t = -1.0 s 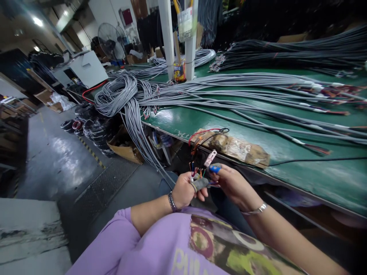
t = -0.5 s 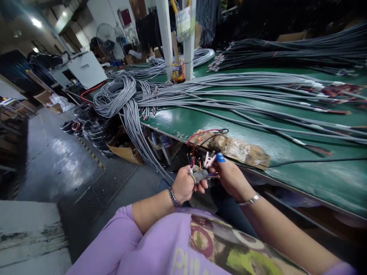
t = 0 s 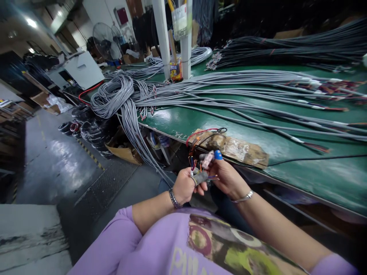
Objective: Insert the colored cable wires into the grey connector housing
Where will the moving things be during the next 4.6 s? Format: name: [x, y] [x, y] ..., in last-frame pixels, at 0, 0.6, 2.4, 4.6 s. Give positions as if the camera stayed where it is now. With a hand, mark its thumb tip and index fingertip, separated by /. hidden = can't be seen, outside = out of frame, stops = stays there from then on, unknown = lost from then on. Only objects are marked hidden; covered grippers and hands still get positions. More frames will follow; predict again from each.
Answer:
grey cable with colored wire ends: [196, 167] [196, 175] [192, 167] [193, 167]
left hand: [209, 173]/[203, 181] [208, 181]/[205, 188] [205, 171]/[200, 180] [206, 171]/[200, 179]
right hand: [215, 150]/[205, 158] [204, 176]/[207, 180] unknown

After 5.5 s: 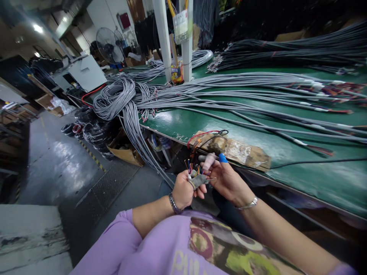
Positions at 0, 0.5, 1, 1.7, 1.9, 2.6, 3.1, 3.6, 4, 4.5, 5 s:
grey cable with colored wire ends: [193, 170] [192, 167] [194, 168] [200, 182] [193, 177] [194, 179] [191, 177] [195, 178] [187, 172] [191, 176] [191, 173]
left hand: [206, 175]/[201, 182] [203, 169]/[200, 176] [204, 171]/[201, 178] [217, 193]/[209, 196] [206, 179]/[201, 186] [206, 183]/[204, 191] [203, 178]/[201, 186] [208, 182]/[204, 187] [196, 172]/[194, 178] [202, 178]/[199, 186] [203, 174]/[201, 182]
right hand: [216, 153]/[206, 162] [214, 154]/[204, 162] [216, 153]/[203, 161] [205, 183]/[207, 185] [217, 173]/[213, 178] [203, 177]/[207, 183] [202, 176]/[204, 179] [203, 175]/[208, 181] [201, 181]/[206, 187] [198, 175]/[201, 178] [217, 159]/[211, 167]

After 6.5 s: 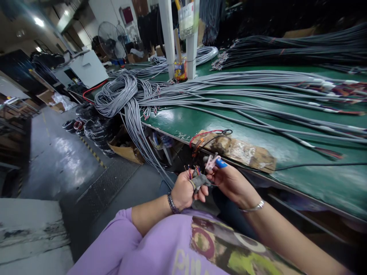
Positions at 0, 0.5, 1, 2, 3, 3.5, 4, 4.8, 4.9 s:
left hand: [208, 175]/[205, 183] [207, 169]/[207, 177] [208, 172]/[206, 180] [206, 169]/[203, 176] [204, 174]/[199, 181] [210, 183]/[204, 190] [206, 178]/[201, 186] stops
right hand: [217, 158]/[210, 162] [217, 157]/[211, 164] [222, 156]/[209, 161] [217, 157]/[210, 161] [210, 182]/[207, 176] [209, 179]/[208, 181] [205, 175]/[206, 178] [206, 176]/[209, 179] [206, 176]/[210, 180]

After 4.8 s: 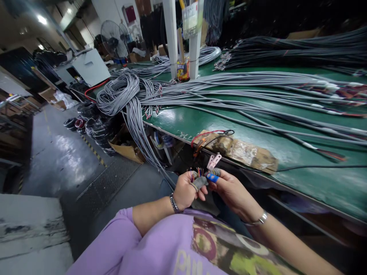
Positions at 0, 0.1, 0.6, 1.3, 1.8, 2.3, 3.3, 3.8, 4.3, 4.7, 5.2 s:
grey cable with colored wire ends: [198, 174] [197, 173] [194, 168] [199, 169] [196, 166] [198, 164] [198, 165] [192, 168] [189, 175] [224, 201] [218, 201]
left hand: [207, 176]/[202, 184] [206, 175]/[202, 183] [204, 170]/[202, 178] [210, 171]/[206, 179] [203, 169]/[200, 175] [207, 166]/[201, 173] [209, 167]/[201, 173] [201, 169]/[204, 175] [202, 176]/[208, 181] [232, 216]/[222, 219] [231, 219]/[223, 223]
right hand: [207, 175]/[210, 179] [207, 176]/[211, 180] [225, 158]/[213, 166] [221, 154]/[212, 160] [220, 155]/[212, 159] [219, 154]/[211, 159] [219, 154]/[212, 158] [227, 162]/[221, 167] [237, 174]/[232, 178] [246, 176]/[239, 183] [250, 180]/[241, 186]

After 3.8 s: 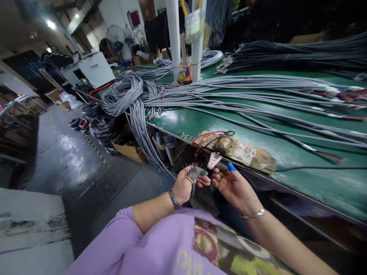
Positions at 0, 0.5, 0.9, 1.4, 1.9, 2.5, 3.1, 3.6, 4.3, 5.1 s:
grey cable with colored wire ends: [193, 167] [190, 174] [223, 200] [217, 199] [207, 188] [219, 193] [207, 188] [206, 183] [212, 198] [206, 184]
left hand: [201, 168]/[204, 174] [203, 174]/[208, 180] [231, 214]/[222, 217] [230, 216]/[222, 221] [223, 203]/[213, 181] [226, 202]/[220, 191] [219, 196]/[210, 198] [214, 187]/[206, 194] [217, 201]/[205, 202] [215, 189]/[205, 194]
right hand: [228, 162]/[222, 167] [237, 174]/[232, 177] [245, 176]/[238, 182] [249, 180]/[240, 185] [235, 197]/[233, 190] [221, 196]/[222, 201] [211, 187]/[214, 191] [214, 184]/[216, 190] [225, 169]/[230, 177] [210, 184]/[211, 188]

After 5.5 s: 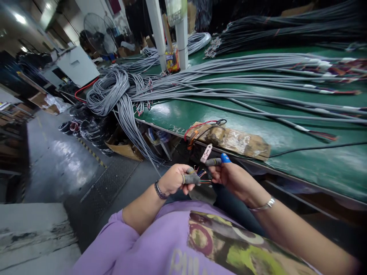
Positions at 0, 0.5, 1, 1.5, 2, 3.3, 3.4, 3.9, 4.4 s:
grey cable with colored wire ends: [201, 176] [202, 167] [205, 170] [206, 171] [207, 170] [205, 168] [204, 167] [205, 168] [202, 168]
left hand: [202, 178]/[195, 182] [201, 169]/[198, 172] [205, 171]/[201, 172] [202, 170]/[199, 172] [205, 171]/[203, 171] [203, 168]/[198, 169] [203, 167]/[196, 169] [207, 168]/[201, 171] [202, 168]/[197, 173]
right hand: [218, 155]/[211, 166] [213, 148]/[210, 158] [214, 144]/[205, 155] [212, 145]/[205, 155] [213, 145]/[203, 154] [208, 148]/[207, 156] [212, 148]/[208, 156] [212, 144]/[203, 153] [210, 147]/[203, 154]

